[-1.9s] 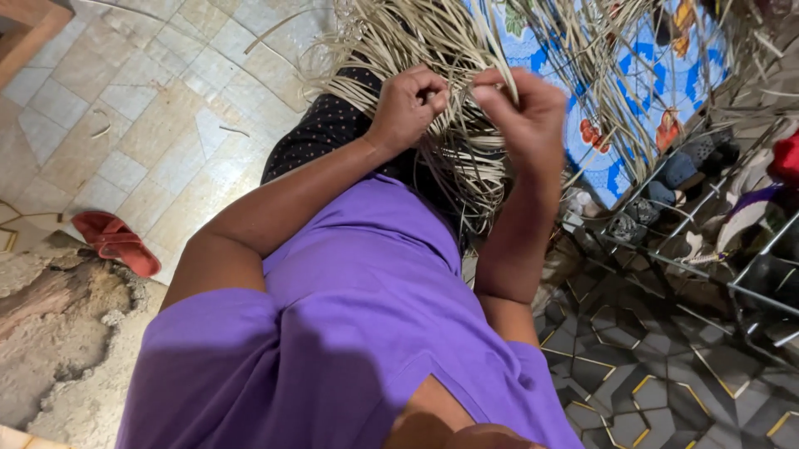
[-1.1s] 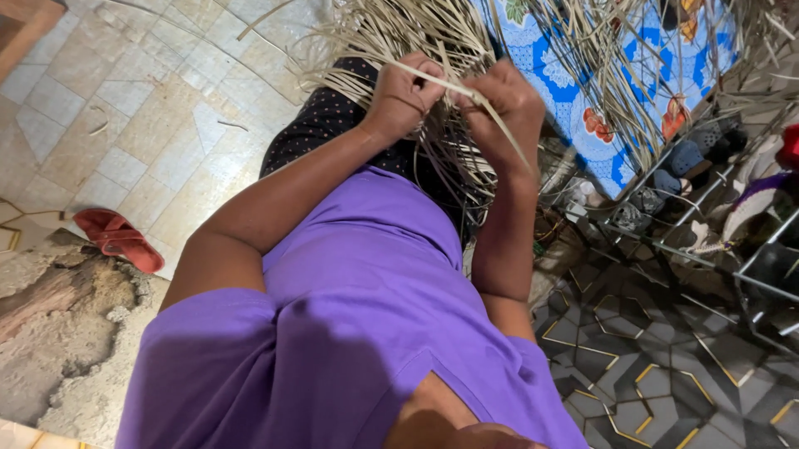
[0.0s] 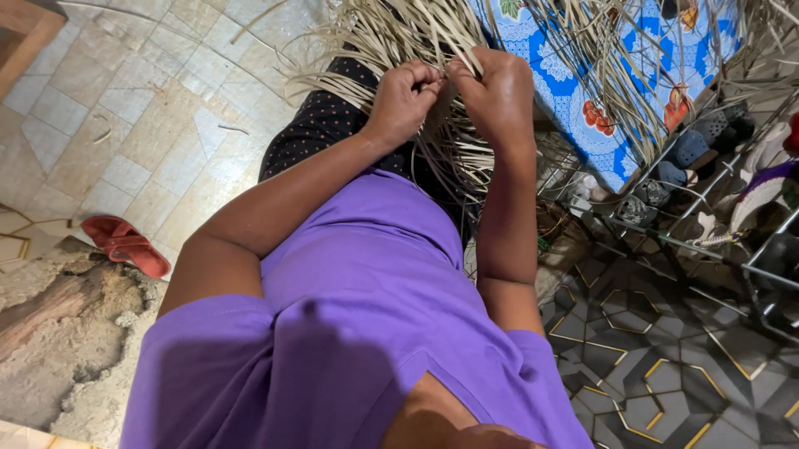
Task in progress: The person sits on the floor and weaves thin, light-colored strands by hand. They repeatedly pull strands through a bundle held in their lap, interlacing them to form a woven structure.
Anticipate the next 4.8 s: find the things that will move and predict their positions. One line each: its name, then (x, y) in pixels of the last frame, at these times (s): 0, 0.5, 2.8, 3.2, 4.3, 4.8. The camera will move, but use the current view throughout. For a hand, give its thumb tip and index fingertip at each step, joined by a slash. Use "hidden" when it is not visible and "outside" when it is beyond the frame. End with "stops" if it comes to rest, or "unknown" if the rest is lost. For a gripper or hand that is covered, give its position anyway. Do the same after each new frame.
left hand: (436, 87)/(437, 95) (432, 80)/(433, 89) (451, 70)/(454, 78) (450, 63)/(434, 84) (454, 66)/(447, 70) (446, 63)/(444, 66)
right hand: (455, 66)/(468, 90) (455, 51)/(465, 50) (792, 274)/(795, 279) outside (439, 57)/(449, 62) (635, 3)/outside

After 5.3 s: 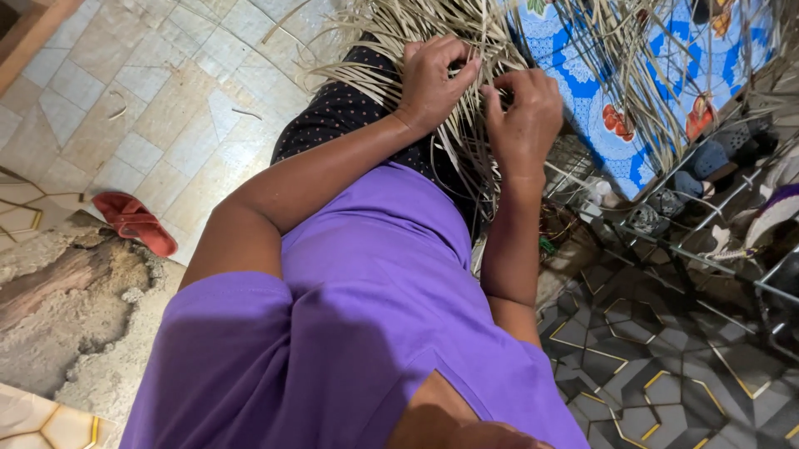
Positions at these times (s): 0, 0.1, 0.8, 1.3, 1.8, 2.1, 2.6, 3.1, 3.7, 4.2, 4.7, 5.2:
woven bundle of pale palm strands: (469, 72) (472, 75) (481, 69) (486, 63) (491, 74) (490, 76) (478, 67) (469, 79) stops
left hand: (478, 57)/(461, 73) (478, 57)/(464, 73) (485, 62)/(474, 75) (489, 62)/(470, 78) (493, 78)/(488, 67) (486, 70)/(476, 68) (452, 35)/(467, 37) (464, 68)/(462, 66) (473, 64)/(471, 69) (467, 65)/(457, 72) (451, 65)/(457, 77) (457, 69)/(462, 77)
right hand: (490, 84)/(501, 87) (497, 84)/(500, 86) (492, 81)/(505, 81) (502, 80)/(511, 69) (464, 93)/(461, 89) (411, 125)/(415, 157) (494, 71)/(514, 116) (476, 82)/(496, 118) (477, 84)/(477, 97) (475, 84)/(471, 88) (462, 59)/(463, 40) (468, 83)/(468, 83)

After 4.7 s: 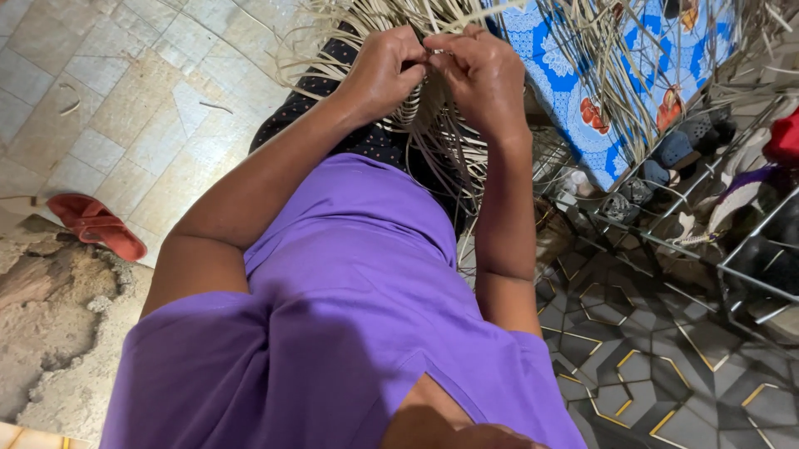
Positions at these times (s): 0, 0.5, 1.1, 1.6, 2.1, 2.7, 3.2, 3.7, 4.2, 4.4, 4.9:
left hand: (420, 64)/(426, 76) (426, 67)/(431, 76) (428, 56)/(426, 72) (427, 59)/(427, 73) (432, 67)/(432, 74) (430, 61)/(426, 71) (430, 62)/(427, 75) (435, 57)/(420, 75) (428, 68)/(432, 76) (436, 61)/(425, 80) (435, 62)/(431, 75)
right hand: (430, 58)/(431, 39) (437, 83)/(437, 82) (505, 76)/(491, 103) (431, 81)/(445, 94) (448, 44)/(450, 65) (433, 44)/(439, 42) (451, 82)/(449, 85) (485, 68)/(488, 88) (455, 44)/(451, 57) (464, 21)/(498, 69) (439, 33)/(446, 39)

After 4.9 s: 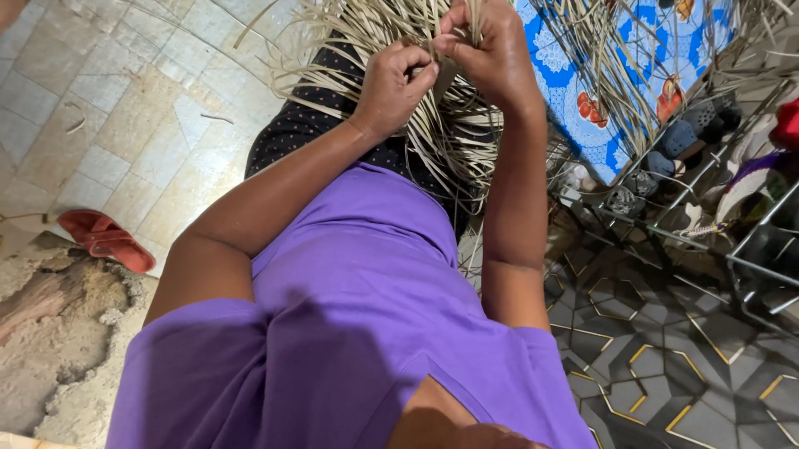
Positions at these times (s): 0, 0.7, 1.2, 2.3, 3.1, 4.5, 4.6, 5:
woven bundle of pale palm strands: (442, 75) (441, 73) (436, 73) (452, 91) (438, 79) (445, 84) (440, 78) (425, 80)
left hand: (433, 66)/(429, 79) (432, 64)/(430, 76) (427, 67)/(420, 83) (448, 67)/(443, 81) (443, 61)/(440, 55) (444, 62)/(436, 76) (445, 66)/(440, 71) (395, 67)/(383, 105)
right hand: (435, 37)/(442, 42) (436, 37)/(444, 52) (428, 29)/(442, 41) outside (462, 87)/(451, 69) (269, 240)/(240, 240) (348, 180)/(329, 159) (452, 71)/(466, 106)

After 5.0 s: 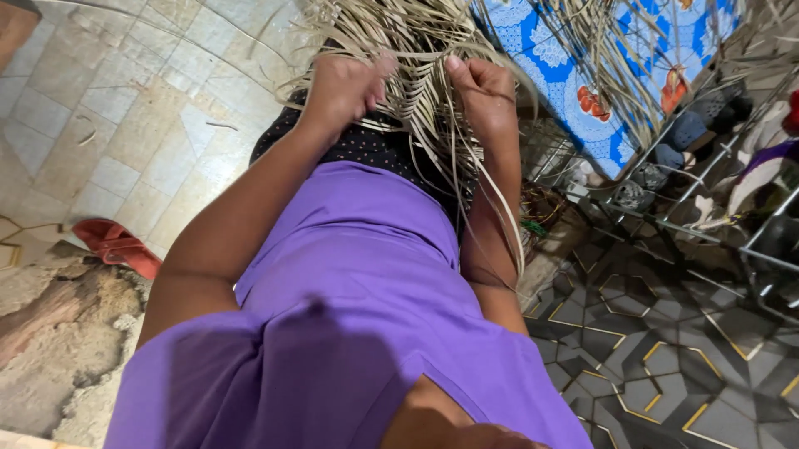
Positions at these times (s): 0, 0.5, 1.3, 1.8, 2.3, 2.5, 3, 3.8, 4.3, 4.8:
left hand: (394, 58)/(383, 98) (437, 47)/(438, 61) (420, 57)/(416, 71) (419, 59)/(432, 67) (425, 50)/(419, 69) (425, 48)/(425, 62) (427, 50)/(426, 61) (425, 54)/(421, 69) (430, 50)/(427, 65) (427, 51)/(418, 71)
right hand: (451, 60)/(467, 95) (443, 69)/(442, 87) (429, 47)/(433, 42) (426, 39)/(434, 48) (485, 70)/(474, 85) (449, 71)/(449, 84) (443, 78)/(445, 95) (428, 36)/(436, 36) (435, 76)/(438, 78) (440, 74)/(441, 91)

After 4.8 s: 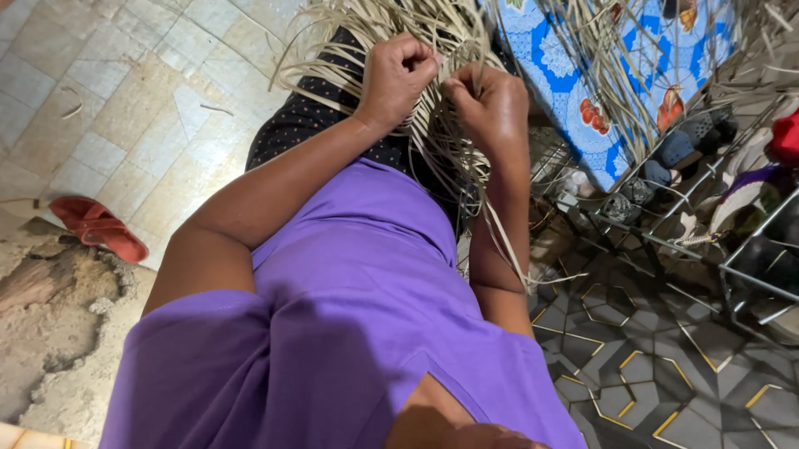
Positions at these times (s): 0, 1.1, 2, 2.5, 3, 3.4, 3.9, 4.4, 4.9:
left hand: (437, 57)/(428, 76) (439, 61)/(418, 69) (442, 56)/(438, 60) (436, 58)/(427, 74) (451, 52)/(432, 70) (448, 50)/(442, 68) (452, 46)/(426, 74) (438, 54)/(444, 58) (442, 63)/(440, 54)
right hand: (450, 81)/(450, 98) (455, 43)/(452, 45) (458, 56)/(450, 46) (441, 17)/(458, 23) (463, 76)/(463, 82) (667, 182)/(673, 157) (586, 82)/(549, 115) (460, 39)/(452, 43) (434, 73)/(442, 49)

